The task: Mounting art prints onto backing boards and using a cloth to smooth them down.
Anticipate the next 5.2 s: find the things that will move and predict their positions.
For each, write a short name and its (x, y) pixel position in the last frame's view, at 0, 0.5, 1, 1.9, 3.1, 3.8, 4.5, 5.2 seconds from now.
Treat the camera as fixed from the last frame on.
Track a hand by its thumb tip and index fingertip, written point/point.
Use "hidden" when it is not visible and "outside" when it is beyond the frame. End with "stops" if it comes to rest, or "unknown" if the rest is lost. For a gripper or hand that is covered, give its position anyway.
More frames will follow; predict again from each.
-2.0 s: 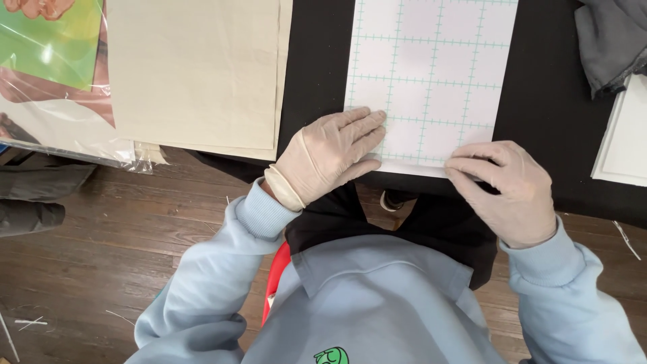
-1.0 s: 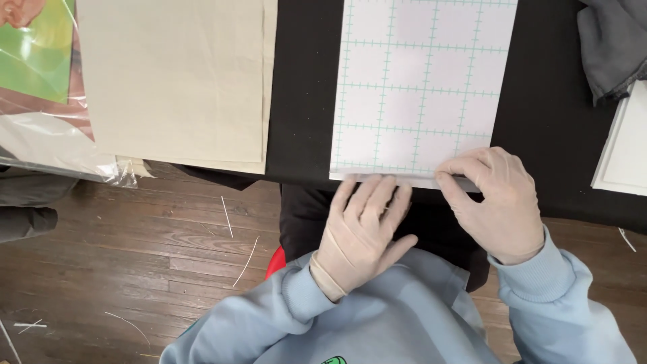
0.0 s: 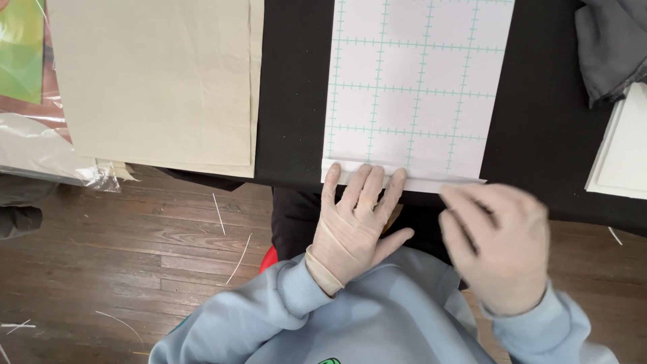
left hand: (409, 233)/(399, 173) (400, 224)/(400, 173) (400, 227)/(400, 172) (404, 227)/(402, 170) (401, 228)/(397, 170) (402, 230)/(395, 172) (406, 229)/(397, 169) (371, 191)/(384, 174)
right hand: (445, 210)/(449, 191) (411, 227)/(421, 181) (404, 237)/(419, 183) (402, 240)/(422, 183) (404, 236)/(418, 179) (404, 227)/(414, 180) (478, 224)/(476, 190) (430, 198)/(420, 185)

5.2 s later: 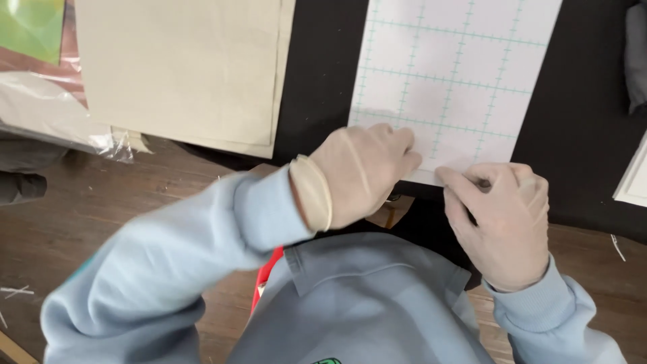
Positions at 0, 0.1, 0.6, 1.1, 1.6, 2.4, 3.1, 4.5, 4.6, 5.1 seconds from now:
white backing board with green grid: (447, 71) (447, 71) (447, 71) (447, 71) (447, 71) (394, 91) (461, 72) outside outside (460, 41)
white rectangular strip: (636, 180) (636, 180) (636, 180) (636, 180) (636, 180) (636, 180) (636, 180) outside (514, 187) (448, 201)
left hand: (391, 178)/(406, 162) (392, 172)/(403, 161) (369, 163)/(399, 153) (366, 154)/(414, 150) (421, 234)/(436, 209) (365, 217)/(369, 180) (397, 190)/(392, 122) (278, 124)/outside (273, 97)/outside (377, 114)/(363, 30)
right hand: (450, 191)/(441, 176) (438, 189)/(427, 173) (375, 187)/(383, 188) (337, 210)/(324, 190) outside outside (517, 243)/(511, 159) outside (599, 273)/(643, 242) (530, 230)/(558, 205)

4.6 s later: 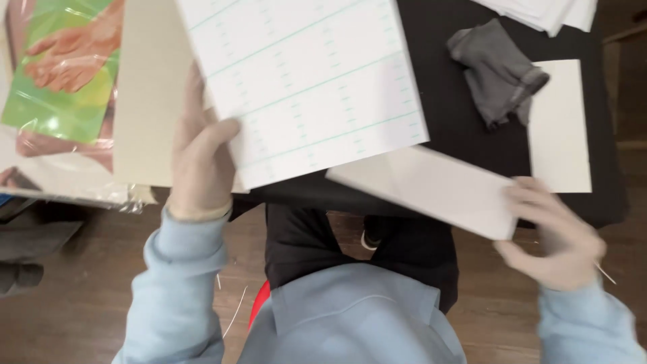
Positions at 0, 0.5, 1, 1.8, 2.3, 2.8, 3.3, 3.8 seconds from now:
white backing board with green grid: (303, 56) (372, 103) (380, 124) (375, 121) (375, 132) stops
white rectangular strip: (425, 189) (384, 209) (443, 182) stops
left hand: (237, 130)/(209, 58) (318, 150)/(303, 101) (333, 205)/(324, 154) (327, 215)/(324, 170) (326, 214)/(322, 173) (323, 213)/(323, 175) (315, 222)/(305, 178) (193, 197)/(182, 194)
right hand: (500, 243)/(512, 209) (446, 221)/(454, 196) (424, 225)/(424, 199) (421, 218)/(423, 202) (421, 217)/(424, 200) (426, 220)/(427, 201) (432, 228)/(430, 206) outside

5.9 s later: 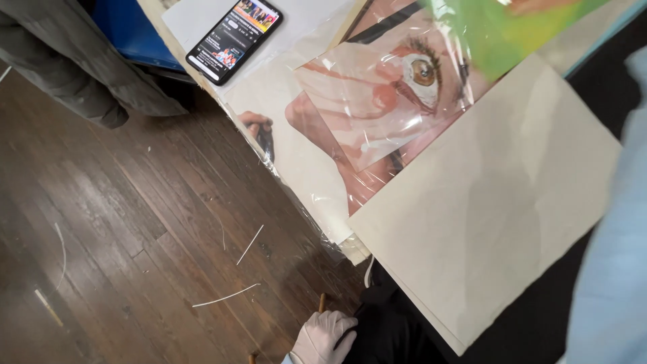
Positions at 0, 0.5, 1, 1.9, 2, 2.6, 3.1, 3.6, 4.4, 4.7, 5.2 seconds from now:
left hand: (351, 336)/(352, 324) (338, 317)/(304, 260) outside outside outside outside/(583, 344) outside outside outside outside outside

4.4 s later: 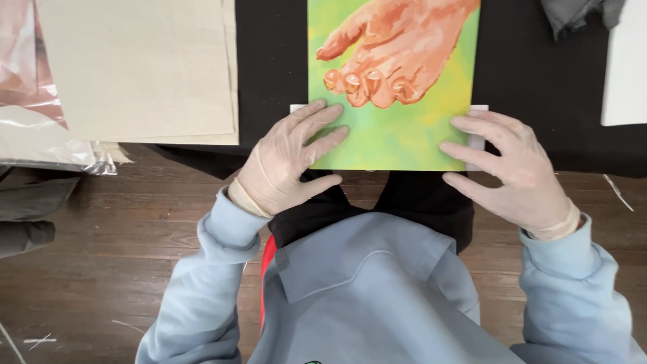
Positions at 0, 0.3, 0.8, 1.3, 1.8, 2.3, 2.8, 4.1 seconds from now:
green art print of a hand: (392, 49) (390, 55) (389, 57) (387, 57) (392, 49) (394, 53) (396, 75) (390, 59)
right hand: (450, 177)/(445, 150) (450, 176)/(444, 149) (452, 176)/(443, 148) (452, 176)/(444, 148) (456, 172)/(445, 145) (462, 170)/(446, 147) (458, 178)/(447, 152) (459, 170)/(448, 148)

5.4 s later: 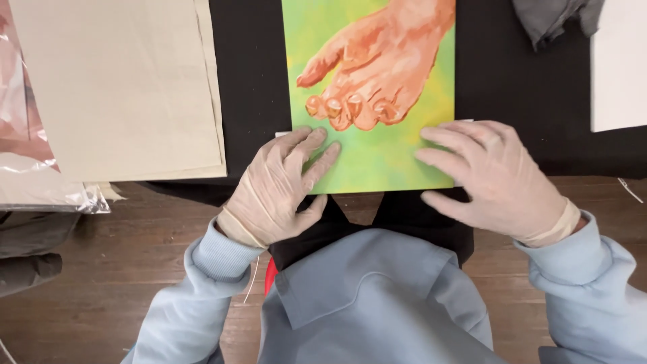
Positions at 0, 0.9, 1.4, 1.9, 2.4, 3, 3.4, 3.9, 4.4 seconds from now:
white rectangular strip: (621, 66) (621, 66) (626, 36) (498, 106) (401, 160) (384, 151) (386, 154) (375, 151) (380, 152)
left hand: (321, 199)/(336, 144) (344, 171)/(344, 131) (346, 165)/(353, 124) (336, 140)/(356, 122) (349, 122)/(369, 93) (341, 163)/(354, 119) (344, 165)/(354, 118) (346, 167)/(361, 114) (349, 166)/(361, 117)
right hand: (427, 195)/(424, 153) (426, 169)/(413, 144) (585, 102)/(646, 65) (566, 170)/(587, 108) (452, 205)/(426, 155) (431, 197)/(406, 154) (437, 199)/(410, 150) (461, 198)/(428, 155) (455, 202)/(430, 156)

